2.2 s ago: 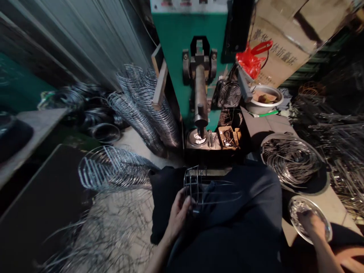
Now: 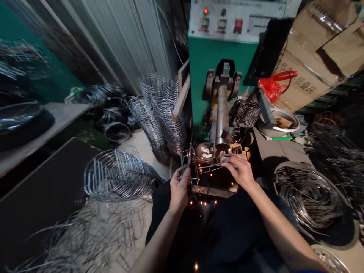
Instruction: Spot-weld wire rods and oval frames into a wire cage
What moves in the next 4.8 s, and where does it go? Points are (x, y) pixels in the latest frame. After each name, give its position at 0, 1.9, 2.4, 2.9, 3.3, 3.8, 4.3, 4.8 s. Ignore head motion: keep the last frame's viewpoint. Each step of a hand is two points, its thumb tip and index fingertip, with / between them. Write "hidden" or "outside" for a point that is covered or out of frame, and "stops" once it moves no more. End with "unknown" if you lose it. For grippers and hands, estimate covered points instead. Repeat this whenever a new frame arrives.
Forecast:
partly built wire cage: (195, 165) hidden (215, 196) (207, 187) (205, 178) (204, 174) (206, 165) (209, 158)
thin curved wire rod: hidden hidden hidden hidden (243, 174) (224, 180) (218, 171) (219, 162)
right hand: (222, 164)/(223, 164) (337, 242)/(331, 249) (293, 201)/(293, 200) unknown

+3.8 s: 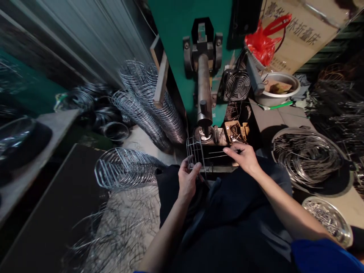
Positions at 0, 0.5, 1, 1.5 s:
partly built wire cage: (197, 154) (197, 145) (199, 138) (199, 137)
thin curved wire rod: (216, 156) (209, 149) (210, 140) (211, 138)
left hand: (199, 163)/(193, 157) (201, 155)/(192, 149) (201, 146)/(195, 142) (202, 142)/(197, 139)
right hand: (225, 149)/(234, 157) (217, 144)/(226, 149) (218, 137)/(228, 143) (219, 133)/(228, 139)

